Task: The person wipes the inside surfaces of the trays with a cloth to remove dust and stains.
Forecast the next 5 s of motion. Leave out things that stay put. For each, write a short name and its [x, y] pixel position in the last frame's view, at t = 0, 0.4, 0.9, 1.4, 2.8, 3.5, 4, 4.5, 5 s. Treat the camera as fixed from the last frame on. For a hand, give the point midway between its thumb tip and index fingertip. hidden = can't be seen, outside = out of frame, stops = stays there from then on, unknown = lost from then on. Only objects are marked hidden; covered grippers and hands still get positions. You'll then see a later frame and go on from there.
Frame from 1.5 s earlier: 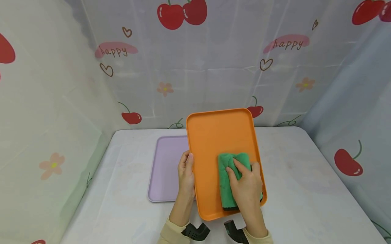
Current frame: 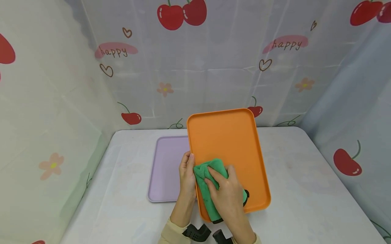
green cloth: [217, 188] [220, 188] [234, 184] [252, 181] [238, 188] [218, 196] [215, 198] [217, 198] [230, 193]
right hand: [208, 175] [212, 173] [229, 167] [248, 166] [234, 172] [210, 182] [205, 186] [208, 184] [223, 178]

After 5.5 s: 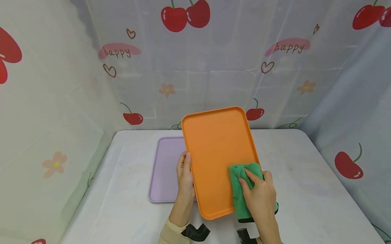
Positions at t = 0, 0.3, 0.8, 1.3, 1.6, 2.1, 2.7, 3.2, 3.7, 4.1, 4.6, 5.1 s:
green cloth: [249, 190] [256, 191] [254, 191] [245, 196] [238, 199] [231, 203] [219, 209] [220, 208] [232, 204] [249, 199] [256, 197] [251, 201]
right hand: [244, 174] [251, 174] [251, 175] [240, 179] [233, 182] [224, 187] [210, 196] [211, 195] [224, 190] [244, 183] [252, 180] [247, 183]

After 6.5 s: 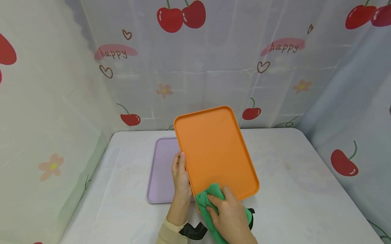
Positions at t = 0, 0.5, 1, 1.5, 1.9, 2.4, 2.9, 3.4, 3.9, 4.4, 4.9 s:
orange tray: [216, 159] [216, 159] [216, 156] [216, 156] [218, 158] [218, 159] [224, 163] [237, 166] stops
green cloth: [219, 211] [220, 213] [224, 212] [246, 206] [260, 203] [271, 197] [298, 193] [300, 195] [297, 196] [295, 196] [293, 197]
left hand: [186, 152] [186, 152] [185, 152] [185, 152] [187, 152] [187, 152] [193, 152] [211, 150] [216, 151] [215, 153] [217, 157]
right hand: [208, 202] [208, 205] [215, 203] [237, 192] [253, 188] [267, 182] [299, 178] [302, 179] [299, 180] [296, 180] [294, 181]

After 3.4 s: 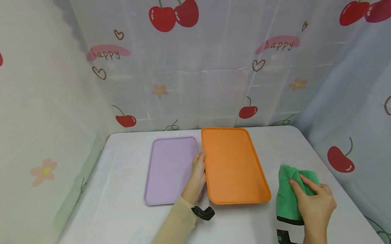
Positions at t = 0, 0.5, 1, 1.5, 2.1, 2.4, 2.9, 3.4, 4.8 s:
green cloth: [297, 194] [293, 194] [291, 195] [290, 195] [288, 196] [288, 196] [287, 196] [286, 195] [279, 197]
left hand: [208, 150] [213, 151] [212, 153] [214, 156] [213, 156] [213, 156] [190, 155] [157, 154] [152, 166]
right hand: [299, 178] [295, 178] [293, 179] [290, 179] [288, 181] [287, 181] [286, 180] [285, 180] [277, 181]

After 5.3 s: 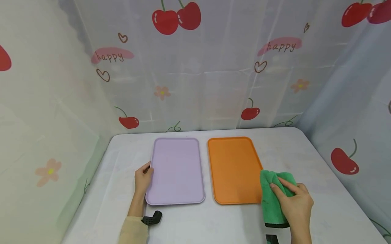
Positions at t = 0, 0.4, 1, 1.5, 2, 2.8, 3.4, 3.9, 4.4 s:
lavender tray: [176, 171] [176, 170] [177, 168] [186, 164] [205, 165] [212, 165] [211, 165] [215, 167] [217, 169]
green cloth: [280, 197] [279, 197] [275, 198] [275, 191] [264, 166] [244, 138] [234, 138] [214, 140] [204, 142]
left hand: [153, 165] [154, 162] [154, 159] [161, 152] [178, 154] [184, 156] [184, 156] [188, 157] [190, 158]
right hand: [278, 182] [277, 181] [275, 181] [275, 175] [263, 151] [242, 123] [231, 122] [211, 124] [200, 127]

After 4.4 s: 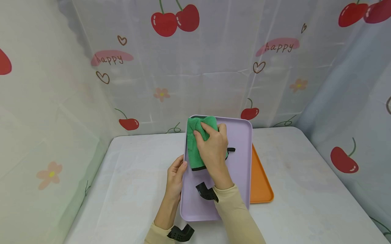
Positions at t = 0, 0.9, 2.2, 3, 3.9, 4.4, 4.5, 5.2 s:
lavender tray: [217, 169] [214, 167] [212, 166] [213, 166] [214, 166] [212, 165] [211, 165] [206, 162]
green cloth: [204, 142] [219, 143] [231, 145] [209, 148] [199, 151] [210, 151] [213, 151] [231, 150]
left hand: [190, 158] [186, 158] [184, 157] [186, 158] [186, 159] [182, 159] [181, 158] [176, 158]
right hand: [199, 127] [216, 127] [230, 129] [205, 132] [194, 136] [205, 136] [209, 136] [229, 134]

